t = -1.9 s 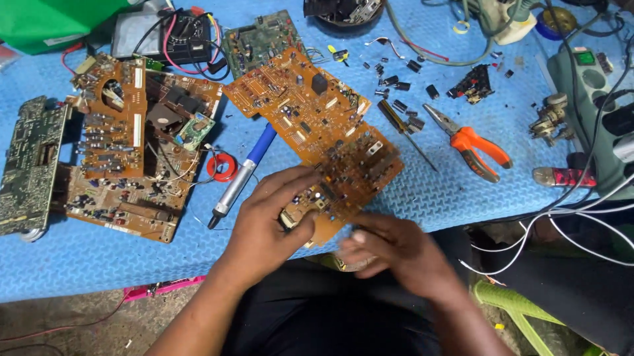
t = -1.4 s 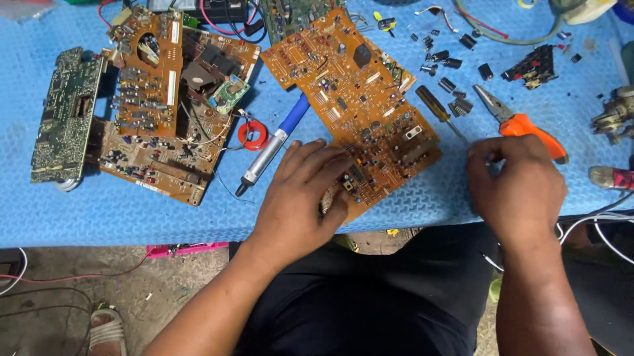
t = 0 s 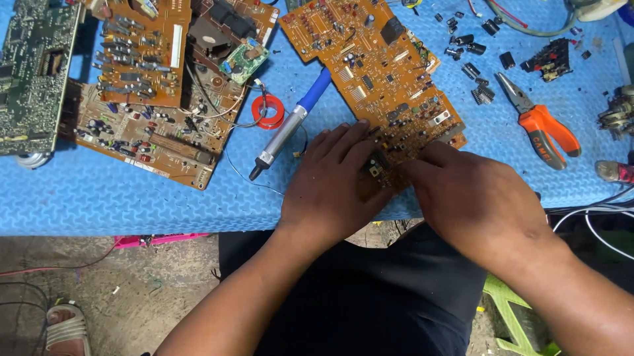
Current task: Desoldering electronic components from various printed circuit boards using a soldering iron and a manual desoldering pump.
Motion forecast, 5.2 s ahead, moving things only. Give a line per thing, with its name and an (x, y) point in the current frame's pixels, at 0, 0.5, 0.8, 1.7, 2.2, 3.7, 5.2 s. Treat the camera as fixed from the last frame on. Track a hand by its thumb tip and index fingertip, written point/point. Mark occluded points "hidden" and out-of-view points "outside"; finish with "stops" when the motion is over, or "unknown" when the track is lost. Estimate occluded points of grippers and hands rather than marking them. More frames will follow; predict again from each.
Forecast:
large L-shaped circuit board, orange with green underside: (379, 87) (378, 85) (380, 85) (378, 83) (379, 83) (453, 46) (466, 48)
screwdriver with amber and black handle: hidden hidden hidden hidden hidden (482, 185) (518, 225)
left hand: (392, 190)/(375, 144) (395, 187)/(375, 141) (397, 187)/(375, 144) (391, 193)/(372, 142) (390, 193)/(372, 144) (379, 166)/(402, 113) (382, 161)/(375, 129)
right hand: (420, 187)/(401, 177) (423, 179)/(401, 179) (407, 173)/(399, 175) (412, 189)/(389, 172) (411, 187)/(392, 171) (476, 177)/(470, 131) (536, 197)/(510, 157)

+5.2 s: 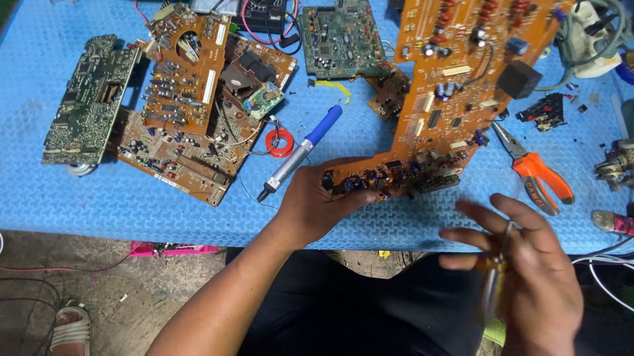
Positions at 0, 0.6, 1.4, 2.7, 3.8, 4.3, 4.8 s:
large L-shaped circuit board, orange with green underside: (451, 104) (451, 103) (450, 101) (447, 97) (455, 105) (437, 102) (421, 112)
screwdriver with amber and black handle: (497, 265) (506, 225) (456, 216) (457, 177) (454, 160) (472, 217) (479, 251)
left hand: (375, 195)/(372, 166) (372, 194)/(373, 162) (375, 192)/(375, 163) (374, 193)/(376, 162) (374, 196)/(376, 166) (369, 181)/(371, 158) (359, 169)/(357, 133)
right hand: (515, 240)/(494, 201) (469, 218)/(455, 224) (416, 199)/(421, 195) (412, 179)/(412, 171) (405, 175)/(402, 166) (433, 205)/(431, 190) (478, 302)/(456, 205)

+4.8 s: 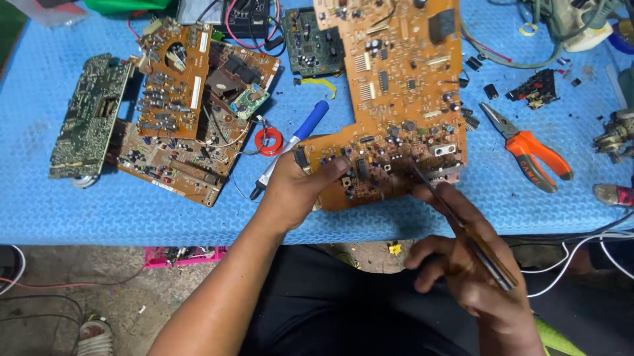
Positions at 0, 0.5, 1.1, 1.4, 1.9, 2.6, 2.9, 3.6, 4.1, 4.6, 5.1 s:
large L-shaped circuit board, orange with green underside: (401, 99) (411, 114) (414, 109) (415, 112) (405, 122) (390, 126) (393, 122) (396, 123) (393, 120) (392, 121) (389, 123)
screwdriver with amber and black handle: (464, 229) (510, 265) (503, 274) (504, 275) (509, 266) (464, 243) (452, 230) (432, 219) hidden hidden hidden
left hand: (345, 160)/(343, 126) (352, 151)/(357, 152) (352, 138)/(355, 120) (351, 139)/(355, 127) (358, 155)/(346, 110) (360, 180)/(346, 152) (366, 178)/(354, 155) (364, 181)/(356, 154) (362, 180)/(355, 152) (362, 177)/(353, 155) (361, 175)/(350, 158)
right hand: (461, 278)/(442, 187) (508, 287)/(488, 241) (492, 315)/(480, 245) (492, 317)/(481, 246) (501, 325)/(490, 230) (448, 242)/(443, 213) (443, 238)/(429, 205) (434, 229)/(414, 202) (434, 215)/(398, 190) (441, 209)/(393, 186) (427, 196)/(391, 185)

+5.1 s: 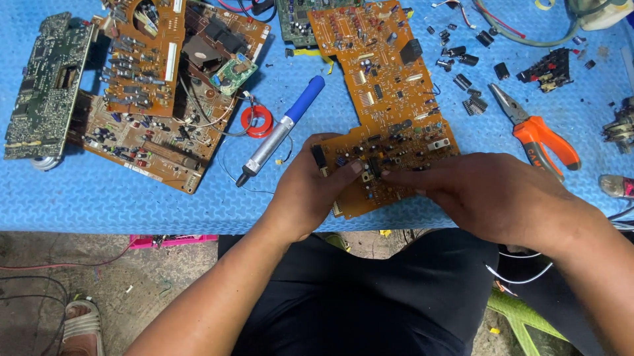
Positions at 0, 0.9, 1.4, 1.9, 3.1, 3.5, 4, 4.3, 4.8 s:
large L-shaped circuit board, orange with green underside: (389, 104) (393, 104) (392, 106) (392, 104) (511, 69) (321, 106) (296, 108) (278, 98) (279, 89)
left hand: (357, 162)/(345, 142) (358, 155)/(362, 146) (358, 157)/(362, 162) (357, 155)/(349, 166) (386, 154)/(364, 81) (335, 187)/(335, 184) (303, 174)/(316, 173) (291, 168)/(299, 173) (296, 164)/(296, 165)
right hand: (427, 187)/(388, 173) (426, 205)/(386, 170) (421, 210)/(388, 172) (415, 207)/(388, 172) (466, 197)/(525, 165) (445, 228)/(472, 178) (423, 155)/(543, 62) (409, 148)/(541, 38) (422, 148)/(562, 32)

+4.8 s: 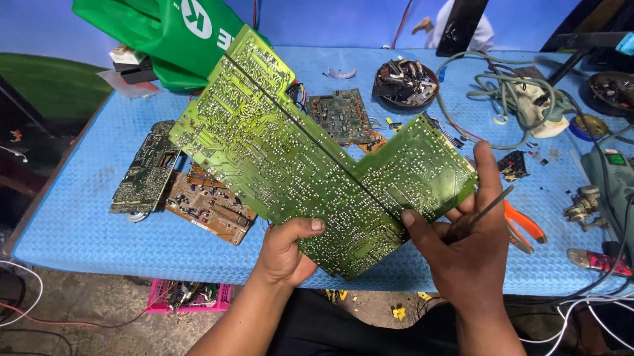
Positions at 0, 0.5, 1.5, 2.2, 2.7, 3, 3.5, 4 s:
large L-shaped circuit board, orange with green underside: (312, 173) (338, 171) (361, 194) (368, 189) stops
screwdriver with amber and black handle: hidden hidden (480, 238) (466, 231) stops
blue and silver desoldering pump: hidden hidden hidden (313, 189) (302, 190) (290, 184) (268, 191) (323, 211)
soldering iron with teal handle: hidden hidden hidden hidden hidden hidden (565, 265) (523, 283)
left hand: (318, 227)/(318, 227) (331, 212)/(321, 214) (350, 203)/(312, 182) (316, 203)/(305, 186) (309, 195)/(293, 188) (297, 180)/(280, 178) (279, 192)/(273, 173) (330, 209)/(329, 189)
right hand: (408, 214)/(482, 148) (423, 246)/(447, 215) (472, 240)/(473, 214) outside/(627, 97) unknown

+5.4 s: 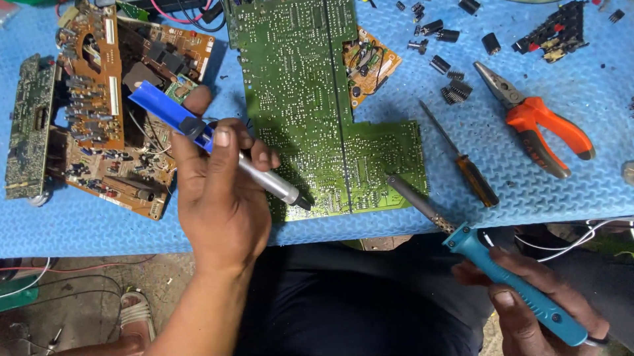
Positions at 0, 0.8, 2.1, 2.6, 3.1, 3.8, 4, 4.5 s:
blue and silver desoldering pump: (223, 148) (202, 155) (181, 153) (193, 150) (220, 133) (284, 106) (294, 103) (317, 101)
soldering iron with teal handle: (471, 245) (455, 246) (450, 247) (455, 241) (455, 236) stops
left hand: (224, 136)/(203, 98) (206, 142)/(190, 106) (187, 139)/(173, 104) (198, 136)/(187, 100) (231, 120)/(217, 79) (301, 90)/(286, 45) (311, 84)/(296, 43) (340, 87)/(328, 43)
right hand: (497, 282)/(497, 252) (476, 283)/(478, 248) (474, 295)/(467, 252) (484, 278)/(480, 250) (486, 270)/(483, 240) (478, 274)/(469, 242) stops

